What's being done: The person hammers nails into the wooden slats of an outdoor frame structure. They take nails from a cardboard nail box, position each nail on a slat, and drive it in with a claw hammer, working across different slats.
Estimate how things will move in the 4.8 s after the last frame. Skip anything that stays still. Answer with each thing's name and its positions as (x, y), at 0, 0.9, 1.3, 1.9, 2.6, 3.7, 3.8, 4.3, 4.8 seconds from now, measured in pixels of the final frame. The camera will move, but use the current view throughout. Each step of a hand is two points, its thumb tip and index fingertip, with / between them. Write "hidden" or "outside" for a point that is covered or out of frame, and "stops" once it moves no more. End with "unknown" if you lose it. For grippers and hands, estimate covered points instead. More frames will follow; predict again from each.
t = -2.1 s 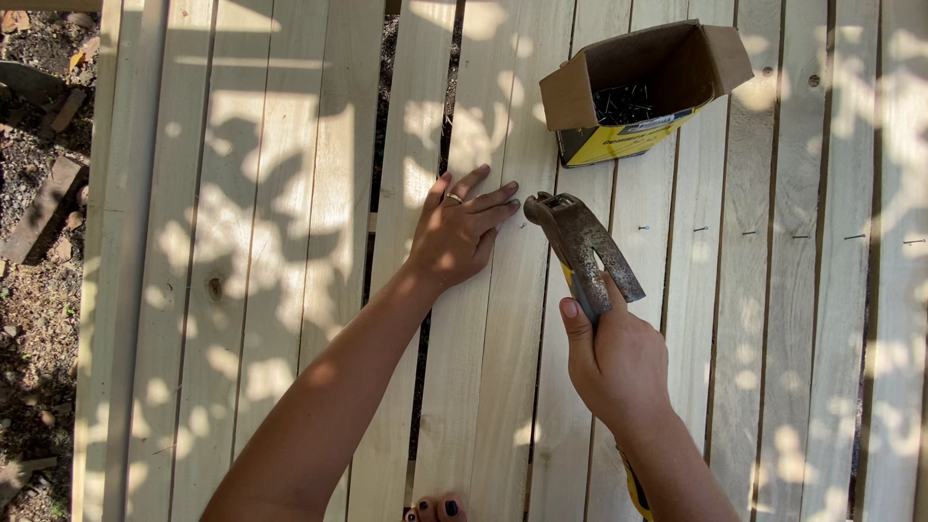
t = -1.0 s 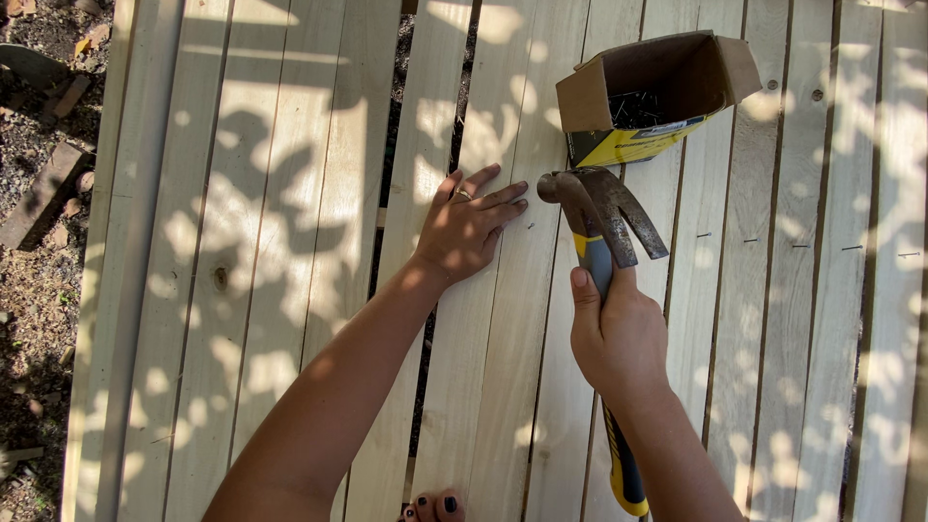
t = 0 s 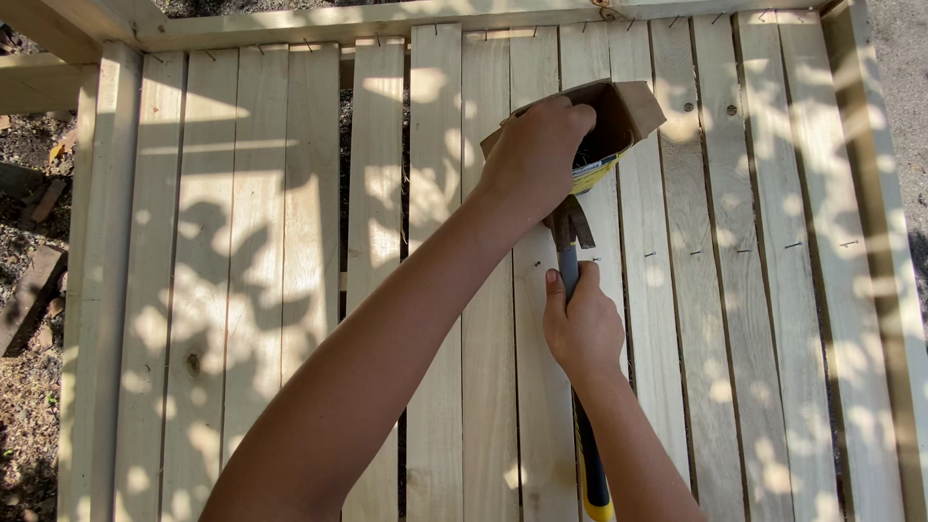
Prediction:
claw hammer with yellow and black handle: (571, 283) (574, 288) (578, 284) (588, 280) (588, 283) (562, 275) (552, 289) (533, 294) (519, 282)
left hand: (560, 154)/(575, 141) (562, 147)/(573, 135) (573, 140)/(581, 129) (435, 271)/(437, 270) (450, 248)/(448, 244) (378, 260)/(377, 256) (351, 314)/(349, 312) (398, 345)/(395, 342) (459, 363)/(457, 353)
right hand: (553, 272)/(569, 283) (557, 272)/(567, 290) (561, 268)/(574, 282) (568, 266)/(581, 278) (569, 270)/(584, 280) (559, 290)/(573, 280) (549, 305)/(571, 296) (534, 306)/(554, 296) (510, 296)/(531, 286)

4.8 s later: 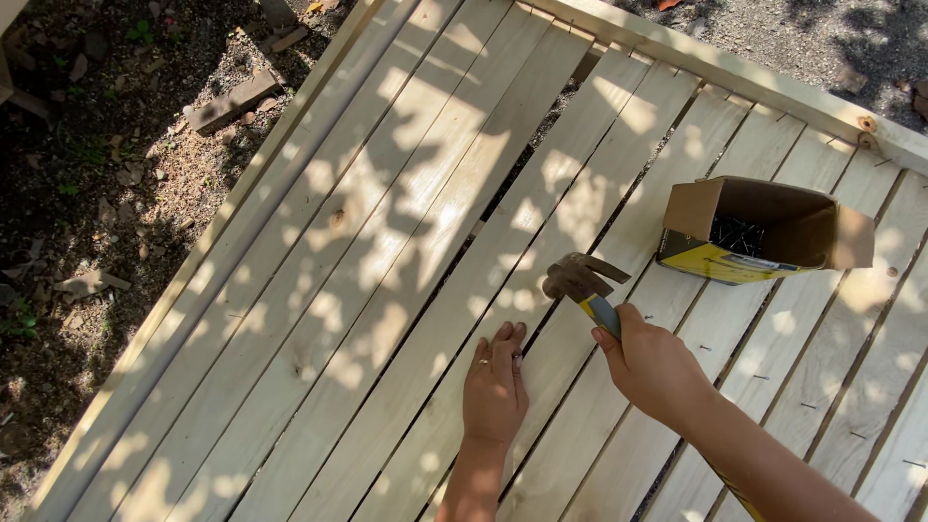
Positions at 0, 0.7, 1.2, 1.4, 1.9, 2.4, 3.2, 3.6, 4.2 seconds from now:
claw hammer with yellow and black handle: (610, 323) (656, 298) (639, 305) (640, 305) (644, 298) (642, 303) (642, 303) (642, 306) (631, 303)
left hand: (512, 355)/(517, 345) (527, 297)/(526, 292) (524, 260)/(521, 260) (527, 264)/(521, 264) (518, 266)/(518, 263) (524, 269)/(523, 264) (528, 268)/(513, 250) (531, 269)/(514, 243) (508, 277)/(504, 246)
right hand: (596, 329)/(619, 333) (639, 301)/(659, 305) (625, 306)/(647, 313) (626, 310)/(649, 314) (629, 301)/(652, 306) (626, 306)/(648, 311) (625, 308)/(650, 302) (627, 309)/(645, 304) (614, 311)/(640, 314)

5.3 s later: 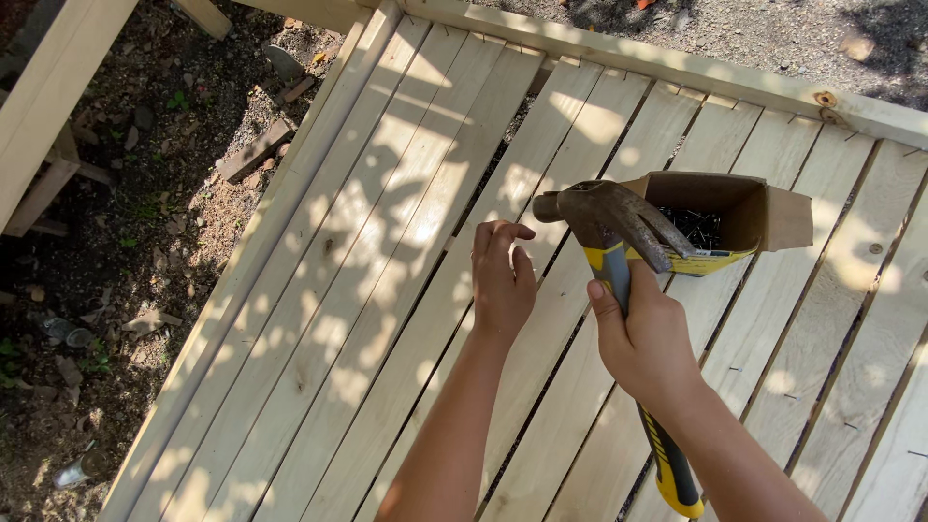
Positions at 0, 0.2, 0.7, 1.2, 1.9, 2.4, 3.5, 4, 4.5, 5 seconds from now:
claw hammer with yellow and black handle: (619, 286) (670, 274) (708, 274) (680, 286) (668, 289) (565, 307) (574, 270) stops
yellow cardboard nail box: (706, 220) (706, 220) (601, 233) (612, 219) stops
left hand: (518, 252)/(527, 233) (622, 212)/(597, 196) (556, 201)/(549, 185) (594, 250)/(596, 244) (558, 231)/(543, 234) (492, 286)/(491, 282) (432, 264)/(431, 260) (460, 256)/(461, 249) (469, 259)/(470, 255) (471, 257)/(472, 253)
right hand: (594, 283)/(614, 287) (641, 257)/(653, 271) (686, 257)/(689, 273) (655, 275)/(660, 293) (647, 279)/(642, 280) (552, 315)/(572, 306) (564, 281)/(585, 271) (560, 287)/(580, 268) (558, 286)/(575, 275) (559, 284)/(577, 278)

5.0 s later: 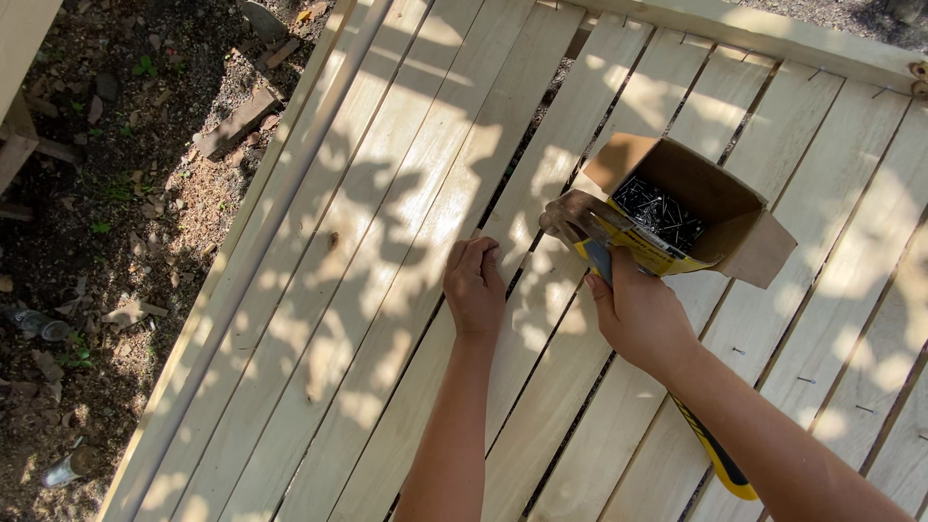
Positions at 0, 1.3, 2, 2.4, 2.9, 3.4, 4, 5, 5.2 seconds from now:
claw hammer with yellow and black handle: (603, 265) (588, 275) (577, 268) (586, 263) (566, 263) (550, 258) (588, 257) (618, 268) (609, 269)
small metal nail: hidden hidden hidden hidden hidden hidden (458, 223) (458, 252) (458, 256)
left hand: (490, 247)/(492, 243) (478, 270)/(445, 221) (479, 270)/(458, 224) (517, 239)/(505, 205) (631, 218)/(633, 210) (639, 228)/(634, 217) (442, 213)/(443, 214) (456, 260)/(456, 251) (442, 244)/(440, 248)
right hand: (592, 278)/(610, 271) (569, 286)/(587, 282) (567, 279)/(588, 278) (585, 279)/(605, 262) (567, 318)/(570, 301) (557, 323)/(568, 314) (583, 276)/(599, 269) (605, 281)/(622, 266) (600, 283)/(616, 270)

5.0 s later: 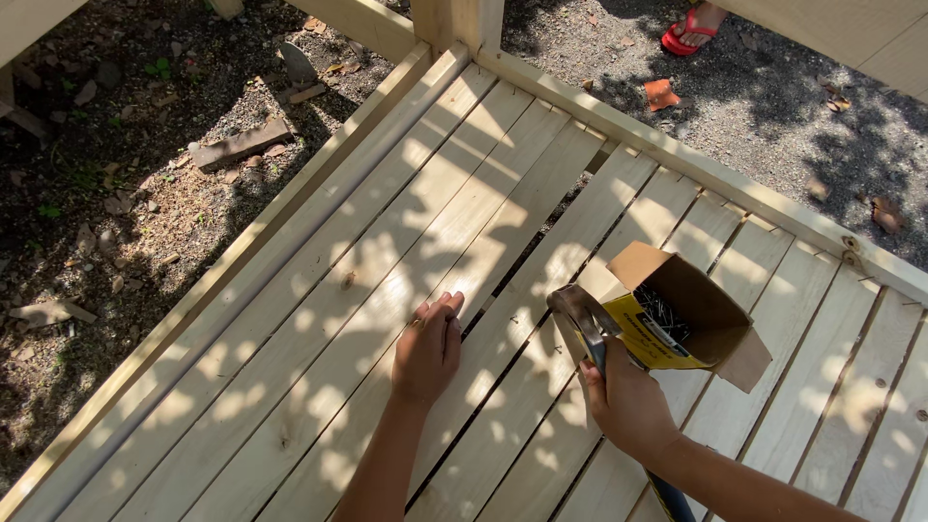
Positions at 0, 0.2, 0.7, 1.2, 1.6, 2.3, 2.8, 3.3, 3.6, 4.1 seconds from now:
claw hammer with yellow and black handle: (599, 357) (591, 356) (596, 355) (603, 346) (598, 334) (595, 345) (628, 395) (631, 420) (634, 417) (619, 401)
left hand: (451, 321)/(453, 313) (440, 304)/(437, 307) (452, 311)/(440, 296) (426, 350)/(414, 330) (425, 356)/(416, 329) (436, 297)/(443, 294) (476, 308)/(476, 304) (475, 324)/(478, 327) (474, 326)/(478, 329) (465, 310)/(466, 314)
right hand: (586, 366)/(602, 355) (581, 368)/(596, 358) (585, 362)/(601, 344) (590, 355)/(608, 352) (585, 343)/(601, 344) (585, 355)/(603, 347) (614, 402)/(638, 403) (612, 425)/(637, 426) (617, 431)/(635, 415) (597, 404)/(616, 417)

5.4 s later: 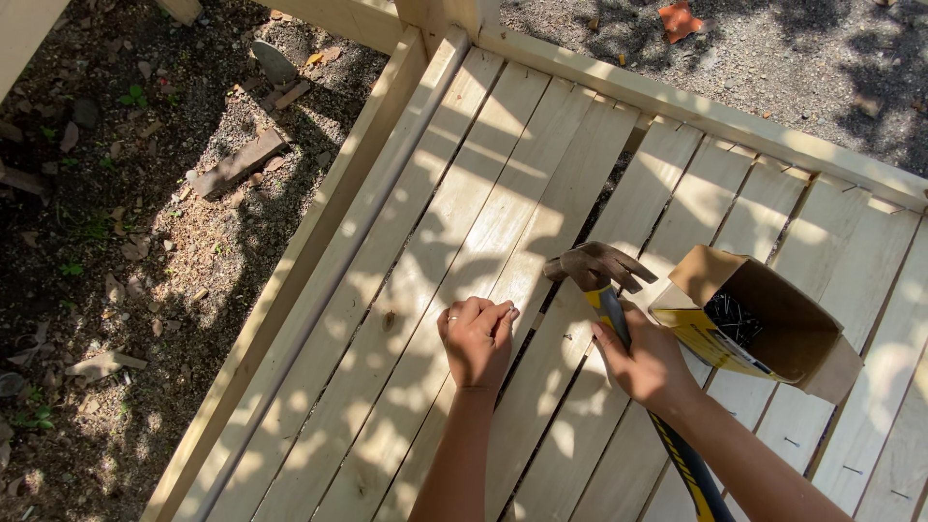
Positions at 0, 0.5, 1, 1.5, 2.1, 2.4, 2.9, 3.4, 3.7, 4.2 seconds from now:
claw hammer with yellow and black handle: (618, 323) (583, 352) (585, 349) (588, 317) (594, 295) (589, 297) (590, 294) (586, 292) (586, 293) (601, 290)
left hand: (514, 312)/(510, 310) (513, 315)/(511, 309) (483, 329)/(477, 301) (480, 318)/(473, 294) (712, 322)/(716, 319) (699, 326)/(696, 322) (696, 334)/(694, 326) (701, 340)/(697, 330) (728, 341)/(726, 328) (742, 289)/(756, 286)
right hand: (595, 330)/(608, 328) (572, 361)/(586, 363) (568, 365)/(600, 386) (573, 334)/(593, 331) (585, 313)/(600, 311) (583, 313)/(596, 311) (583, 309)/(598, 297) (582, 305)/(590, 305) (588, 298)/(599, 309) (596, 303)/(617, 299)

